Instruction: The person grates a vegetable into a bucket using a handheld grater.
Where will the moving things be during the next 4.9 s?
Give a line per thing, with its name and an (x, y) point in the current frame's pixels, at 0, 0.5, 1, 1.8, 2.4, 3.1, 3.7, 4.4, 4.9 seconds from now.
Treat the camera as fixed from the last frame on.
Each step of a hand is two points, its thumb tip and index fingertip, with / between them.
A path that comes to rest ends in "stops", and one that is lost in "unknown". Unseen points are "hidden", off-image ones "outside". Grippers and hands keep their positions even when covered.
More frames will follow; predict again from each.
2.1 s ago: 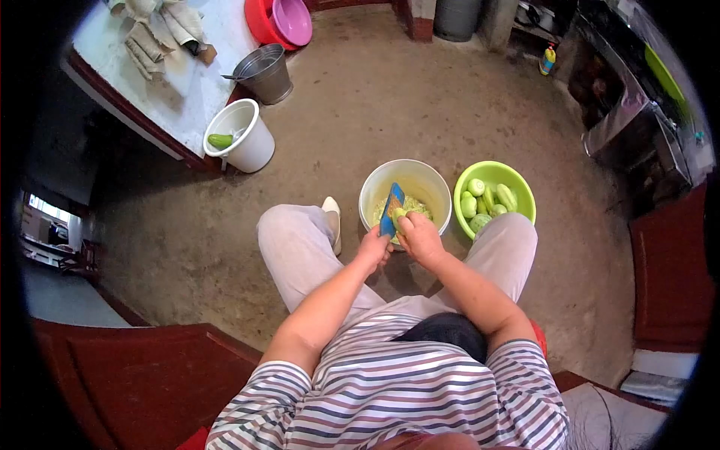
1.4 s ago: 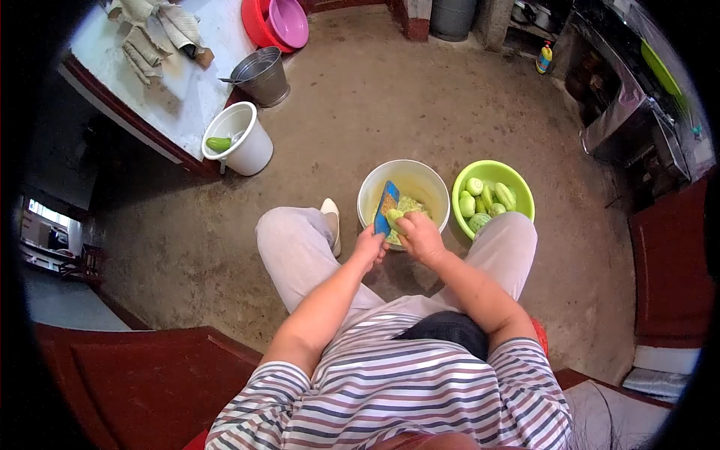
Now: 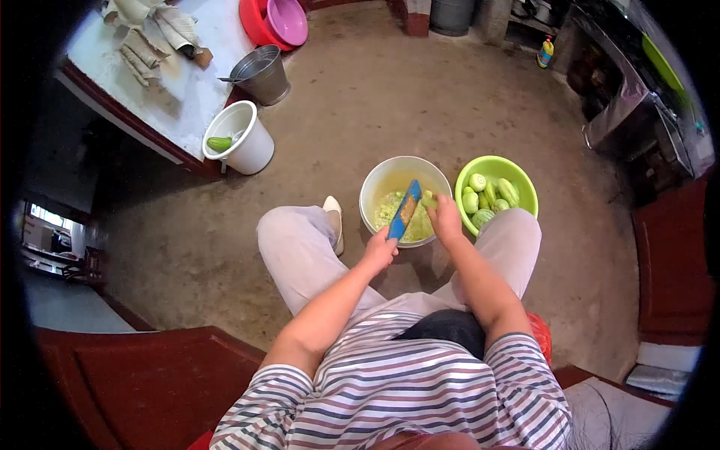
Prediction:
blue handheld grater: (406, 209) (388, 200) (405, 208) (409, 209) (389, 208) (385, 202) (399, 206) (392, 204) (404, 207)
peeled pale green vegetable piece: (430, 201) (406, 214) (424, 202) (430, 203) (402, 214) (398, 214) (427, 197) (408, 209) (425, 200)
left hand: (394, 241)/(397, 232) (386, 232)/(387, 222) (397, 241)/(399, 227) (400, 243)/(401, 229) (390, 237)/(391, 229) (385, 234)/(385, 220) (393, 239)/(394, 227) stops
right hand: (430, 207)/(435, 198) (409, 229)/(411, 209) (420, 217)/(424, 201) (427, 218)/(430, 204) (407, 233)/(404, 221) (410, 232)/(403, 218) (429, 209)/(432, 196) (411, 223)/(417, 206) (426, 213)/(434, 199)

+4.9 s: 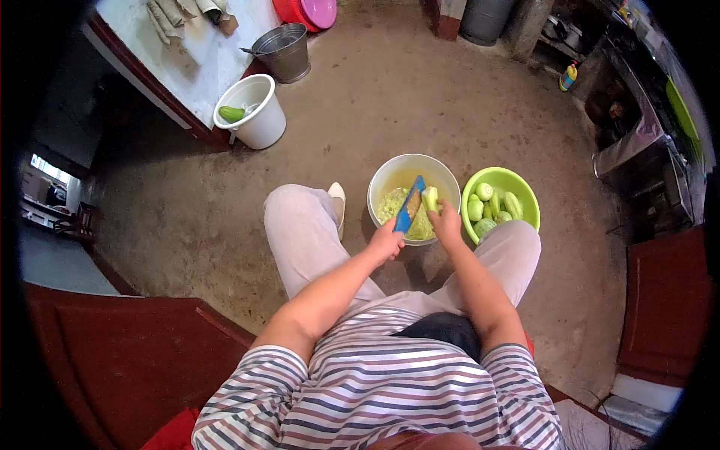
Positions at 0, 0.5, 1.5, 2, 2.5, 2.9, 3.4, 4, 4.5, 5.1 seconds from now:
blue handheld grater: (411, 204) (401, 201) (403, 204) (408, 204) (397, 197) (416, 203) (402, 197) (400, 198) (408, 207) (397, 196)
peeled pale green vegetable piece: (431, 200) (412, 208) (418, 206) (442, 202) (412, 212) (437, 204) (412, 211) (418, 206) (424, 208) (414, 215)
right hand: (431, 213)/(441, 201) (413, 227)/(415, 208) (417, 224)/(416, 210) (447, 206)/(451, 198) (412, 227)/(419, 214) (434, 208)/(446, 198) (412, 226)/(420, 209) (420, 218)/(427, 206) (423, 215)/(433, 205) (420, 218)/(416, 214)

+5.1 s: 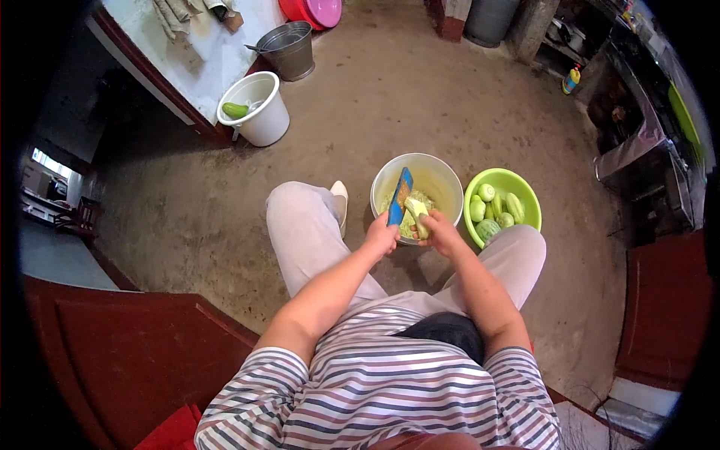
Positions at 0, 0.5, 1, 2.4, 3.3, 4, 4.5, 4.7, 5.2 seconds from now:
blue handheld grater: (401, 196) (418, 204) (401, 197) (400, 193) (400, 197) (419, 208) (409, 202) (419, 208) (407, 202)
peeled pale green vegetable piece: (417, 215) (438, 206) (411, 213) (413, 213) (414, 212) (440, 204) (418, 207) (438, 205) (418, 209)
left hand: (396, 229)/(397, 217) (404, 236)/(406, 224) (396, 229)/(399, 217) (396, 224)/(398, 217) (397, 227)/(399, 219) (405, 240)/(409, 230) (400, 232)/(403, 224) (404, 240)/(408, 227) (400, 233)/(402, 225)
right hand: (423, 218)/(419, 215) (432, 212)/(444, 207) (412, 226)/(421, 214) (418, 218)/(417, 212) (422, 214)/(414, 214) (435, 211)/(438, 216) (413, 219)/(423, 219) (433, 210)/(439, 214) (414, 220)/(424, 219)

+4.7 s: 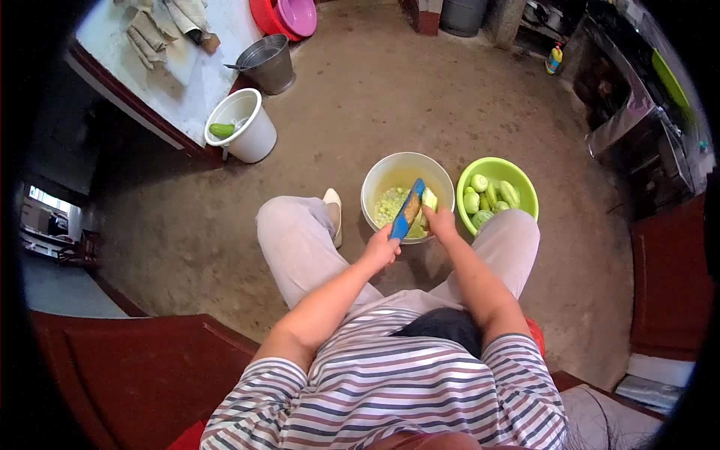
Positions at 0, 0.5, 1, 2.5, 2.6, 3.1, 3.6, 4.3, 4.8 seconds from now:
blue handheld grater: (408, 208) (395, 203) (393, 198) (397, 207) (398, 210) (394, 203) (390, 203) stops
peeled pale green vegetable piece: (429, 202) (408, 209) (401, 211) (414, 203) (417, 202) (401, 211) (410, 203) (411, 204) (402, 209)
left hand: (397, 242)/(400, 228) (391, 235)/(393, 227) (388, 228)/(390, 222) (391, 233)/(393, 227) (392, 235)/(395, 230) (386, 229)/(387, 223) (384, 230)/(386, 225) stops
right hand: (424, 208)/(431, 211) (406, 220)/(415, 218) (405, 225)/(414, 213) (420, 207)/(420, 209) (421, 207)/(426, 207) (402, 220)/(408, 209) (409, 210)/(416, 204) (412, 210)/(418, 201) (407, 218)/(409, 205)

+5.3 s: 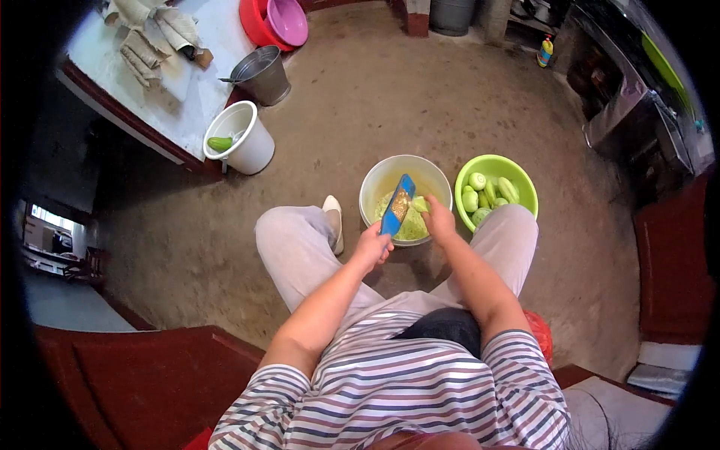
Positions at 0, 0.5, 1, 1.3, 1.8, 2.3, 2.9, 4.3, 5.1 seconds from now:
peeled pale green vegetable piece: (421, 205) (401, 211) (400, 217) (418, 204) (407, 209) (397, 220) (395, 223) (400, 211) (405, 208)
right hand: (424, 215)/(428, 198) (407, 220)/(407, 202) (406, 226)/(403, 208) (421, 212)/(422, 196) (414, 217)/(414, 201) (403, 227)/(402, 209) (400, 229)/(399, 213) (403, 218)/(407, 210) (405, 217)/(414, 204)

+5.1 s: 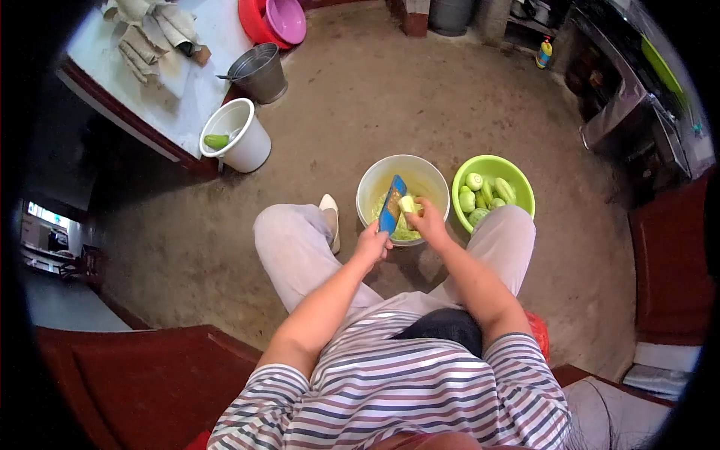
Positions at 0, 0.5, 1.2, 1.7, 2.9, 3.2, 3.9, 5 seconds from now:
blue handheld grater: (391, 204) (407, 210) (403, 211) (387, 205) (389, 205) (385, 205) (392, 204) (394, 209)
peeled pale green vegetable piece: (408, 206) (429, 202) (422, 201) (395, 217) (420, 202) (404, 212) stops
right hand: (408, 215)/(417, 202) (424, 207)/(434, 197) (419, 206)/(429, 195) (397, 225)/(400, 209) (426, 201)/(419, 203) (403, 218)/(401, 215) (409, 212)/(416, 202) (404, 215)/(412, 199)

